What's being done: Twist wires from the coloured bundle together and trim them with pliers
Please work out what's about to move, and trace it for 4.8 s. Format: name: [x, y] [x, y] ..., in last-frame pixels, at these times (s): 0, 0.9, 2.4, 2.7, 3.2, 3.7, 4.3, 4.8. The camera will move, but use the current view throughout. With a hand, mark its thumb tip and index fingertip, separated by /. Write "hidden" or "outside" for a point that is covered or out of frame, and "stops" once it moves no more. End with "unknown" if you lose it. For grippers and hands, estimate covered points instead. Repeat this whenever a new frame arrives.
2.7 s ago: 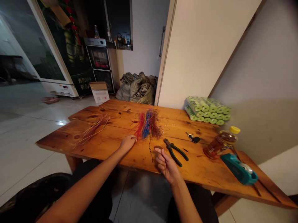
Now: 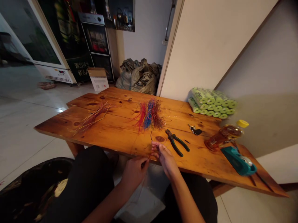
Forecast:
small bunch of thin red wires: [153, 154] [154, 155] [185, 155] [165, 153] [165, 152] [192, 153] [162, 157] [146, 162]
left hand: [148, 160]/[151, 164] [148, 161]/[150, 165] [138, 162]/[141, 160] [140, 172]/[145, 170] [143, 173]/[146, 171] [137, 163]/[139, 163] [132, 154]/[136, 151] [144, 158]/[148, 161]
right hand: [160, 144]/[153, 143] [163, 142]/[157, 143] [196, 141]/[193, 148] [172, 141]/[167, 146] [171, 141]/[166, 145] [209, 142]/[201, 151] [167, 144]/[163, 153] [144, 152]/[140, 152]

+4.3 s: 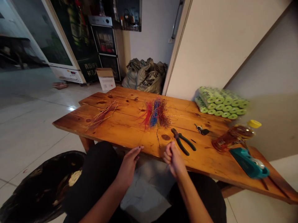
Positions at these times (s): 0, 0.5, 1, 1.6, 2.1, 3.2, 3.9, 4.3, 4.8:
small bunch of thin red wires: [168, 154] [153, 158] [156, 161] [146, 166] [144, 161] [117, 137] stops
left hand: [140, 150]/[143, 148] [151, 154]/[154, 157] [153, 158]/[156, 160] [147, 171]/[151, 162] [142, 156]/[143, 157] [117, 135]/[116, 135] [115, 134]/[116, 136] stops
right hand: [174, 142]/[169, 150] [151, 148]/[147, 149] [157, 146]/[156, 155] [145, 160]/[148, 170] [145, 162]/[148, 168] [156, 146]/[152, 146] [146, 153]/[146, 144] [150, 156]/[148, 153] [149, 155]/[148, 149]

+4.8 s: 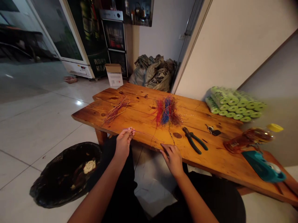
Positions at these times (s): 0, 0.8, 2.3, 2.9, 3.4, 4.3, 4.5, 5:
small bunch of thin red wires: [133, 131] [136, 132] [164, 141] [165, 139] [164, 136] [158, 131] [154, 128] [135, 124]
left hand: [131, 129]/[131, 130] [136, 130]/[135, 131] [164, 138]/[165, 138] [165, 139]/[166, 138] [164, 136]/[166, 136] [159, 129]/[159, 129] [154, 126]/[153, 127] [131, 115]/[133, 117]
right hand: [162, 151]/[161, 145] [180, 142]/[179, 143] [166, 140]/[168, 142] [165, 140]/[167, 141] [164, 138]/[166, 138] [169, 137]/[173, 139] [175, 136]/[175, 135] [192, 132]/[192, 132]

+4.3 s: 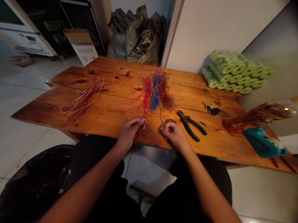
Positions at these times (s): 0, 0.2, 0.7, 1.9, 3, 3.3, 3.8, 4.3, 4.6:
small bunch of thin red wires: [144, 123] [138, 121] [107, 120] [132, 121] [126, 113] [132, 114] [132, 113] [128, 113] [129, 113]
left hand: [145, 121]/[145, 121] [137, 118]/[136, 119] [99, 106]/[100, 110] [134, 119]/[130, 118] [126, 108]/[125, 109] [131, 109]/[130, 111] [131, 109]/[132, 111] [126, 109]/[123, 108] [127, 110]/[125, 108]
right hand: [160, 129]/[165, 129] [168, 125]/[168, 124] [189, 118]/[189, 117] [160, 127]/[157, 128] [134, 92]/[135, 89] [135, 92]/[136, 90] [139, 79]/[140, 79] [138, 87]/[139, 88] [138, 88]/[138, 89]

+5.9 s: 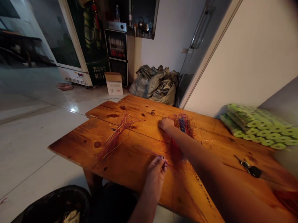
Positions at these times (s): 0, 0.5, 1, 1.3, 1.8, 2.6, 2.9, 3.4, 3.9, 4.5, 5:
green-handled pliers: [252, 196] [252, 196] [252, 196] [252, 196] [252, 196] [252, 196] [252, 196] [233, 186] outside outside outside
small bunch of thin red wires: [165, 162] [165, 161] [166, 162] [174, 168] [200, 189] [203, 192] [207, 199] [197, 185] [197, 186] [207, 200] [208, 204]
thin yellow wire: hidden hidden hidden [186, 111] [212, 195] [217, 188] [217, 191] [206, 180] [205, 179] [217, 192] [216, 194]
left hand: [165, 158]/[163, 158] [165, 158]/[163, 158] [167, 158]/[164, 158] [174, 163]/[171, 164] [205, 192]/[199, 189] [206, 193]/[203, 193] [208, 197]/[205, 197] [197, 185]/[195, 184] [196, 185]/[195, 184] [209, 201]/[205, 201] [208, 204]/[207, 204]

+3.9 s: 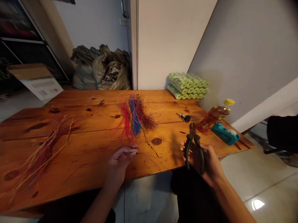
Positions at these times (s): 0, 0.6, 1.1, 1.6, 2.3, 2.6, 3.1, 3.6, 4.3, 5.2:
green-handled pliers: [194, 144] [177, 175] [172, 169] [163, 159] [162, 162] [162, 163] [161, 163] [163, 160] [175, 142] [170, 150]
small bunch of thin red wires: [135, 152] [140, 159] [143, 161] [141, 152] [139, 151] [139, 151] [139, 151] [138, 150] [137, 156] [141, 153]
thin yellow wire: [142, 144] [148, 148] [148, 151] hidden hidden hidden hidden hidden hidden hidden
left hand: [134, 152]/[133, 152] [141, 159]/[140, 161] [142, 161]/[142, 162] [143, 151]/[142, 152] [141, 150]/[141, 150] [141, 150]/[141, 150] [141, 149]/[141, 150] [140, 149]/[139, 151] [135, 154]/[134, 154] [140, 152]/[141, 153]
right hand: [196, 142]/[185, 141] [173, 160]/[166, 180] [167, 155]/[164, 173] [157, 148]/[155, 161] [159, 151]/[153, 164] [159, 152]/[155, 166] [157, 152]/[157, 166] [162, 148]/[159, 161] [175, 147]/[176, 138] [143, 154]/[141, 158]

